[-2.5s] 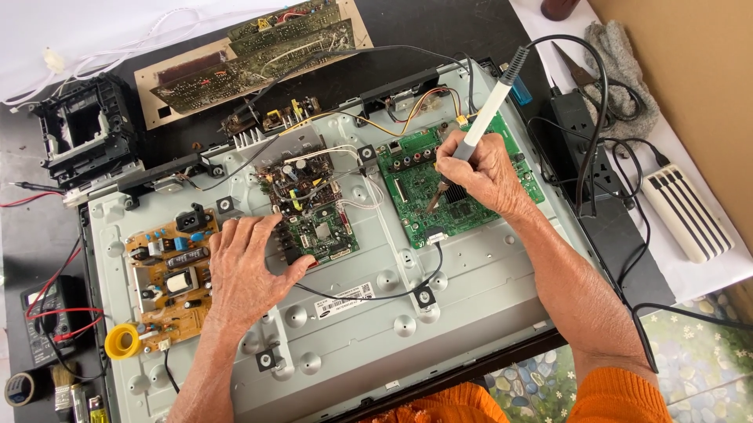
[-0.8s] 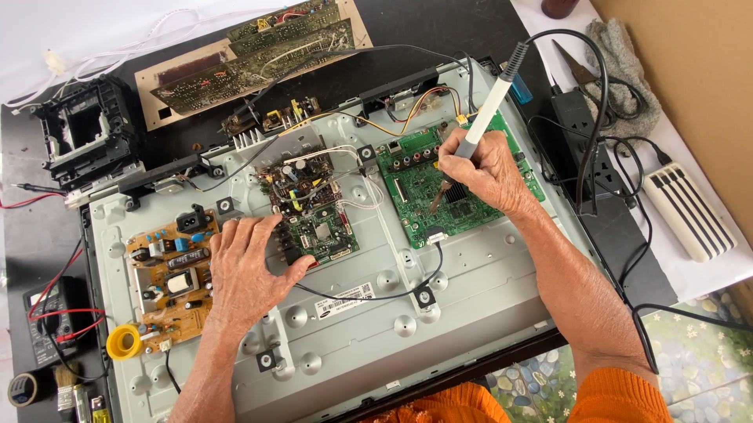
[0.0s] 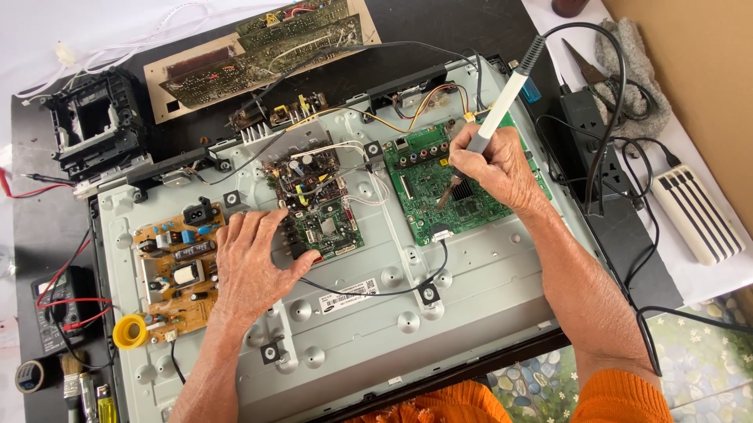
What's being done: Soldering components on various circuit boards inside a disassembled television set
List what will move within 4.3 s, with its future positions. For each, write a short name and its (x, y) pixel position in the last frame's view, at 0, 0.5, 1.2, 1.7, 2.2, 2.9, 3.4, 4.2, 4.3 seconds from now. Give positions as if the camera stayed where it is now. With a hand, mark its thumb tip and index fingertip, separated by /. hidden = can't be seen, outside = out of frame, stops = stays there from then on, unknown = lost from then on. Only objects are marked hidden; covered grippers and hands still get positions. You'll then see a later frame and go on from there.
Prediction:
white and grey soldering iron: (487, 129) (488, 129) (502, 118) (495, 122) (493, 124) (497, 125) (509, 130) (500, 133) (497, 137)
right hand: (449, 153)/(449, 163) (451, 152)/(450, 158) (466, 145)/(462, 153) (462, 146)/(458, 155) (460, 146)/(458, 153) (461, 145)/(457, 152) (468, 138)/(467, 147) (457, 140)/(456, 145) (456, 143)/(452, 148)

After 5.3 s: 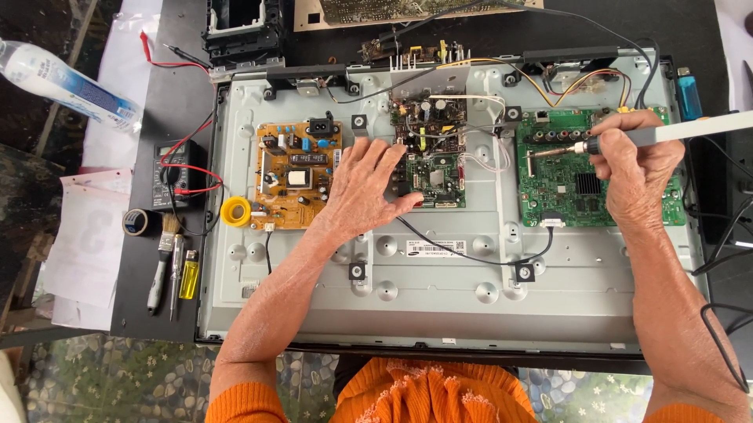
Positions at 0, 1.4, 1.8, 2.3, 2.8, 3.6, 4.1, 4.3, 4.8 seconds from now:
white and grey soldering iron: (661, 134) (661, 140) (662, 130) (636, 49) (440, 52) (333, 95) (330, 98) (336, 102) (339, 103)
left hand: (423, 194)/(401, 151) (422, 195)/(400, 151) (422, 194)/(402, 150) (404, 197)/(377, 137) (320, 212)/(289, 189) (324, 216)/(274, 192) (321, 213)/(272, 198) stops
right hand: (609, 133)/(599, 136) (611, 136)/(602, 138) (614, 128)/(599, 125) (553, 59)/(550, 39) (372, 81)/(366, 65) (297, 114)/(300, 107) (302, 118)/(306, 111) (310, 121)/(315, 114) (314, 122)/(318, 114)

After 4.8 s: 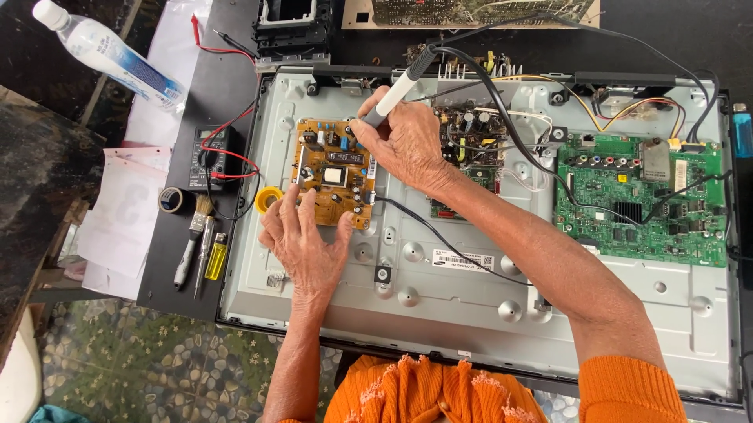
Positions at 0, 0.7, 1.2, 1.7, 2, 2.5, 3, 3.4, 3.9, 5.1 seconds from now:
white and grey soldering iron: (385, 106) (381, 112) (388, 112) (390, 113) (392, 113) (392, 117) (390, 113) (381, 122) stops
right hand: (358, 122)/(363, 115) (354, 128)/(360, 119) (361, 128)/(370, 119) (363, 131)/(372, 122) (367, 129)/(376, 120) (364, 133)/(379, 123) (363, 132)/(371, 124) (363, 139)/(365, 131) (362, 142)/(366, 133) (361, 147)/(367, 142)

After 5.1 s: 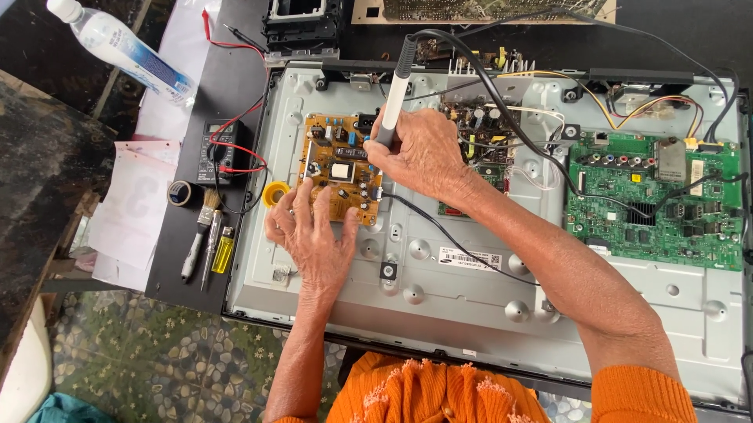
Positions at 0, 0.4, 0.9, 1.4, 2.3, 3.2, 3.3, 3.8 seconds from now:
white and grey soldering iron: (389, 121) (386, 124) (386, 124) (378, 130) (380, 177) (396, 148) (398, 149) (392, 153)
right hand: (369, 144)/(376, 139) (371, 143)/(372, 139) (369, 145)/(370, 140) (363, 151)/(374, 149) (345, 195)/(374, 170) (347, 148)/(386, 167) (349, 149)/(386, 168) (350, 151)/(375, 177)

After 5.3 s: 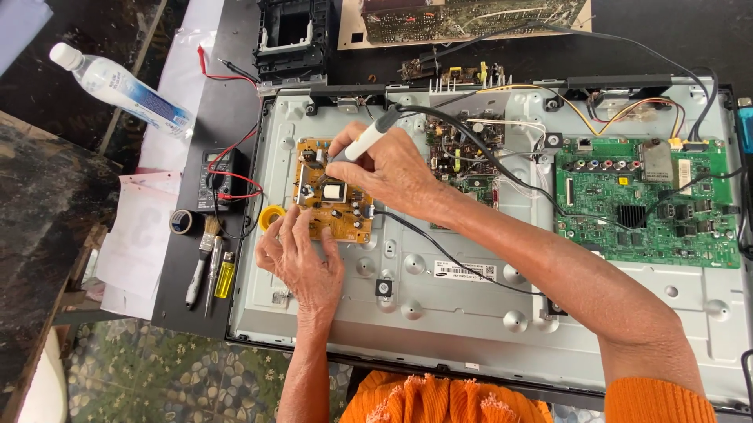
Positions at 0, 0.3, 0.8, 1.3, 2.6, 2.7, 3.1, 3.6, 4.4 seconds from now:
white and grey soldering iron: (354, 152) (344, 155) (345, 153) (341, 155) (343, 164) (343, 164) (342, 167) (339, 175) (338, 179)
left hand: (324, 227)/(309, 211) (319, 230)/(312, 214) (318, 231)/(315, 217) (318, 231)/(316, 219) (310, 232)/(303, 212) (307, 233)/(300, 211) (295, 254)/(283, 233) (291, 258)/(287, 236) (290, 257)/(289, 236)
right hand: (331, 167)/(332, 157) (324, 171)/(324, 163) (325, 168)/(324, 161) (320, 170)/(320, 162) (322, 179)/(322, 172) (322, 179)/(322, 173) (322, 181)/(321, 174) (318, 193)/(318, 184) (316, 197)/(316, 187)

